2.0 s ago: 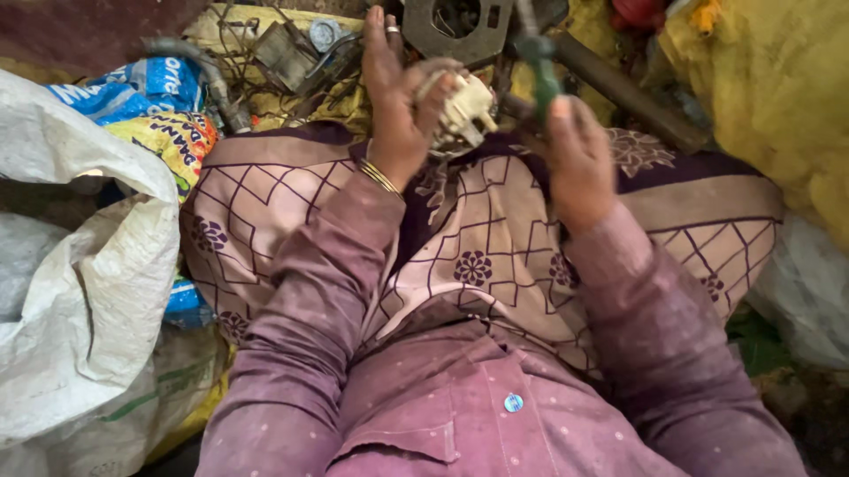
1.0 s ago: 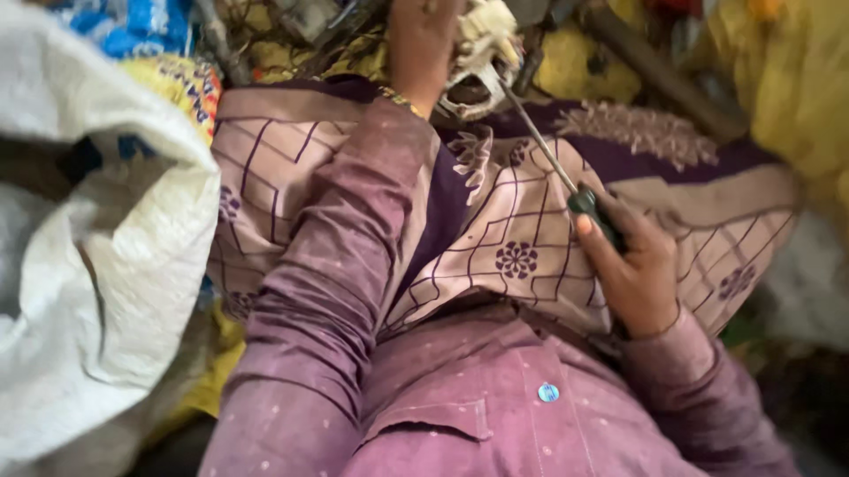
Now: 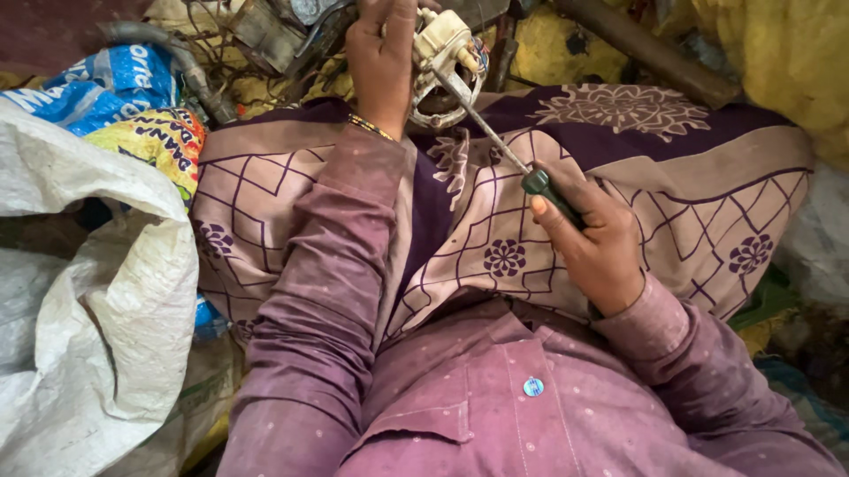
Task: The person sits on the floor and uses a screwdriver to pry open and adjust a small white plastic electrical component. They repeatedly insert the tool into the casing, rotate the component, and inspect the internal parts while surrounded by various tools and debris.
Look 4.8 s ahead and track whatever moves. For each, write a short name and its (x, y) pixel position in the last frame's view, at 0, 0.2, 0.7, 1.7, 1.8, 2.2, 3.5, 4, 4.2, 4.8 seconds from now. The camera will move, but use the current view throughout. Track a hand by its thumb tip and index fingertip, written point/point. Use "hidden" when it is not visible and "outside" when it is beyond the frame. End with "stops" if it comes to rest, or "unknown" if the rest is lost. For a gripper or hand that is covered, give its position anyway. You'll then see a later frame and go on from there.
white plastic motor component: (446, 66) (448, 69) (453, 76) (452, 75) (455, 79) (453, 83) (469, 92) (451, 74) (447, 75) (455, 83)
green-handled screwdriver: (519, 162) (517, 166) (512, 187) (531, 172) (542, 182) (533, 183) (425, 172) (510, 175) (517, 198) (510, 201)
left hand: outside/(426, 7) outside/(430, 14) (426, 0)/outside (418, 10)/(422, 2) (421, 10)/outside (423, 14)/(430, 8) (445, 28)/(425, 3) (416, 6)/(420, 8) (411, 0)/(426, 6) (424, 10)/(442, 27)
right hand: (536, 204)/(542, 169) (532, 206)/(537, 171) (552, 214)/(515, 200) (568, 199)/(564, 180) (593, 205)/(559, 198) (573, 215)/(568, 189) (444, 212)/(439, 193) (532, 233)/(521, 209) (538, 236)/(524, 231) (544, 229)/(520, 242)

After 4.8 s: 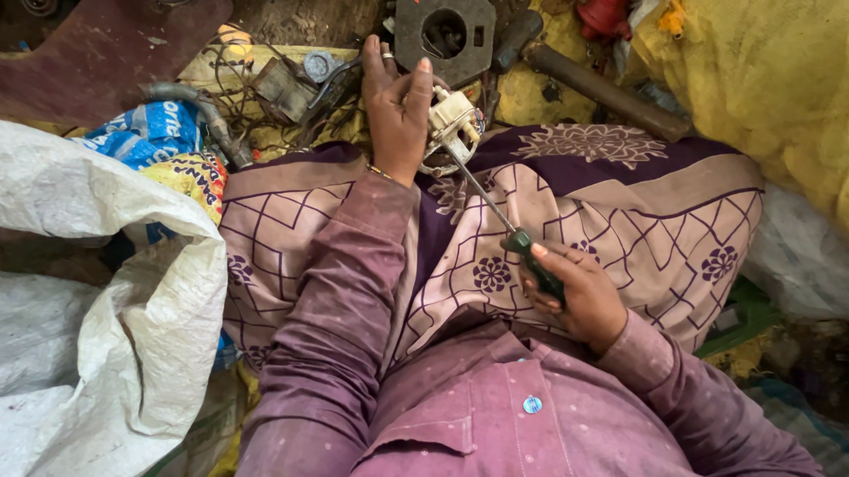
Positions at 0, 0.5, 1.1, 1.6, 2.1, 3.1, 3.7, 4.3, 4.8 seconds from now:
green-handled screwdriver: (508, 227) (512, 222) (509, 218) (496, 221) (528, 195) (487, 158) (583, 111) (510, 121) (482, 106)
left hand: (424, 69)/(439, 82) (427, 72)/(392, 47) (423, 72)/(408, 57) (422, 71)/(378, 41) (436, 77)/(436, 82) (439, 79)/(440, 91) (437, 79)/(438, 90) (423, 81)/(437, 84) (431, 80)/(443, 73)
right hand: (541, 251)/(520, 264) (533, 249)/(522, 244) (519, 247)/(533, 227) (499, 250)/(505, 226) (506, 200)/(511, 205) (460, 145)/(462, 159) (530, 103)/(549, 79) (475, 132)/(492, 122) (458, 152)/(488, 88)

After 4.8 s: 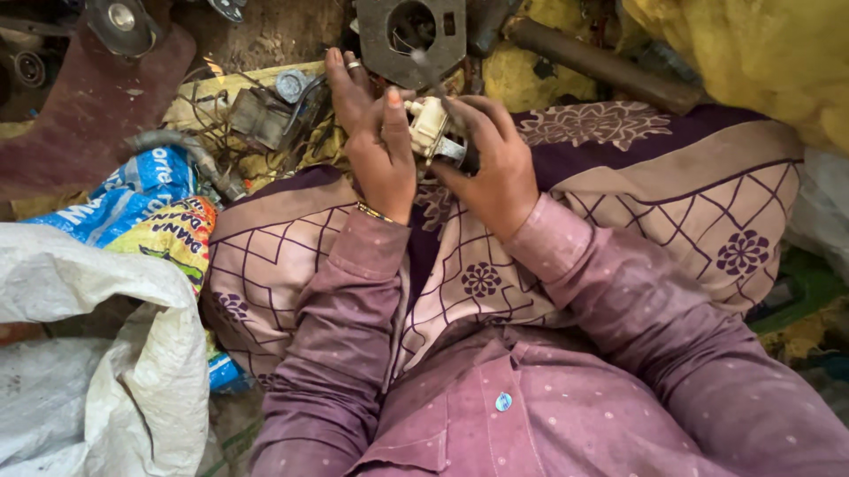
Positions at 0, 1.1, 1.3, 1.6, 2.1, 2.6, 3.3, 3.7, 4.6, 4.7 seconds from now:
white plastic motor component: (434, 133) (433, 136) (435, 136) (435, 137) (405, 134) (403, 139) (396, 141) (392, 135) stops
green-handled screwdriver: (451, 117) (457, 114) (457, 107) (465, 112) (510, 105) (562, 153) (594, 103) (488, 131) (486, 146) (479, 145)
left hand: (392, 99)/(409, 85) (387, 101)/(396, 86) (391, 102)/(402, 89) (393, 103)/(403, 93) (345, 92)/(340, 57) (341, 88)/(361, 83) (320, 95)/(356, 93) (317, 86)/(352, 88) (311, 82)/(347, 88) (310, 84)/(346, 89)
right hand: (434, 166)/(452, 98) (433, 172)/(456, 103) (442, 170)/(453, 101) (451, 169)/(452, 103) (480, 117)/(493, 91) (531, 172)/(530, 138) (513, 168)/(515, 148) (492, 203)/(502, 143) (506, 177)/(502, 145) (497, 174)/(496, 141)

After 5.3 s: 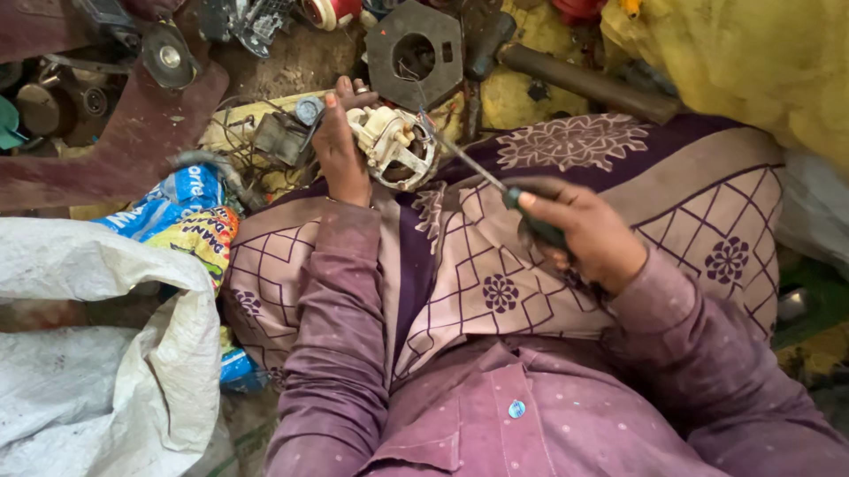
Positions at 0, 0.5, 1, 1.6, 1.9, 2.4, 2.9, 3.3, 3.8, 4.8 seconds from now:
left hand: (327, 103)/(363, 87) (329, 102)/(361, 80) (330, 101)/(367, 88) (334, 99)/(358, 76) (337, 100)/(374, 97) (365, 114)/(368, 96) (363, 116)/(366, 96) (365, 114)/(373, 100) (360, 114)/(370, 105) (355, 110)/(368, 108)
right hand: (526, 201)/(506, 196) (515, 208)/(493, 200) (518, 206)/(496, 200) (517, 206)/(496, 202) (518, 205)/(499, 204) (524, 202)/(508, 208) (553, 186)/(544, 160) (516, 224)/(531, 190) (530, 212)/(539, 183) (535, 197)/(549, 168)

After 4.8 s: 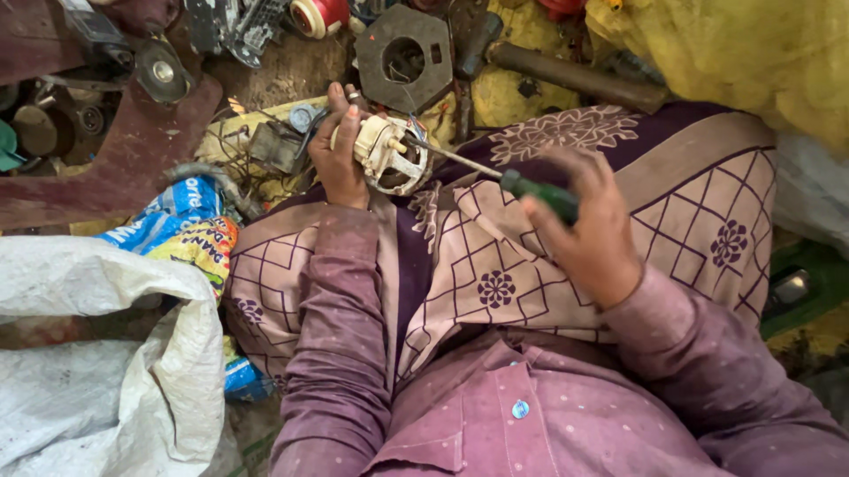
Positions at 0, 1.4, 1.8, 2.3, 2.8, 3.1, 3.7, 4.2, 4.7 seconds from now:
green-handled screwdriver: (495, 174) (500, 176) (480, 182) (581, 94) (420, 138) (416, 133) (417, 133) (412, 132) (470, 77)
left hand: (349, 116)/(362, 113) (352, 117)/(361, 108) (354, 117)/(364, 109) (352, 113)/(354, 98) (352, 115)/(357, 100) (351, 110)/(362, 108) stops
right hand: (531, 194)/(543, 164) (537, 212)/(544, 177) (523, 213)/(521, 203) (548, 126)/(553, 126) (414, 150)/(422, 126) (412, 147)/(417, 117) (415, 145)/(417, 117) (412, 142)/(403, 114) (449, 81)/(460, 58)

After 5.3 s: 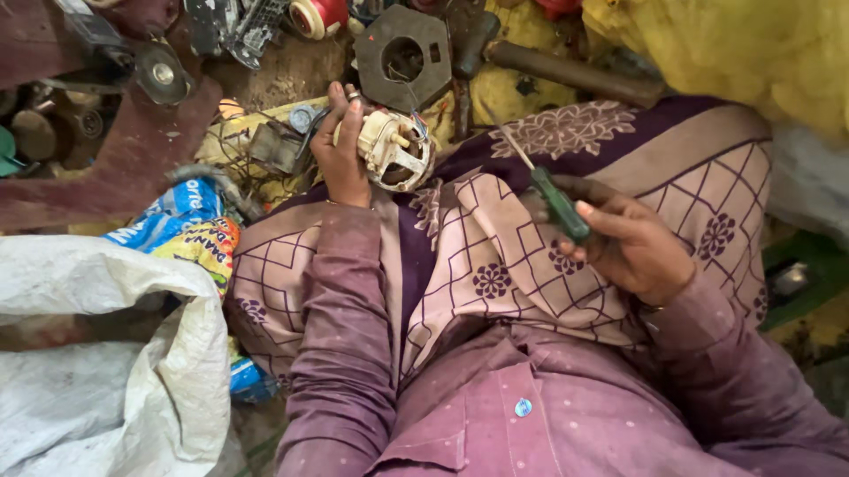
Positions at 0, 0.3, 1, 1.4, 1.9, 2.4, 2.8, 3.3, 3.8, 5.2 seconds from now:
green-handled screwdriver: (541, 179) (560, 167) (489, 205) (488, 206) (487, 205) (491, 205) (492, 205) (486, 206) (490, 200) (496, 184)
left hand: (353, 110)/(347, 89) (354, 113)/(365, 108) (358, 115)/(369, 110) (358, 115)/(368, 112) (359, 116)/(367, 106) (360, 116)/(368, 106) (361, 117)/(367, 106) (363, 118)/(366, 100) (364, 119)/(369, 105) (361, 116)/(362, 100)
right hand: (591, 209)/(559, 183) (549, 210)/(535, 191) (522, 227)/(501, 232) (512, 233)/(496, 219) (520, 225)/(502, 235) (524, 222)/(503, 226) (526, 223)/(503, 227) (507, 236)/(507, 200) (511, 228)/(513, 197) (542, 211)/(541, 177)

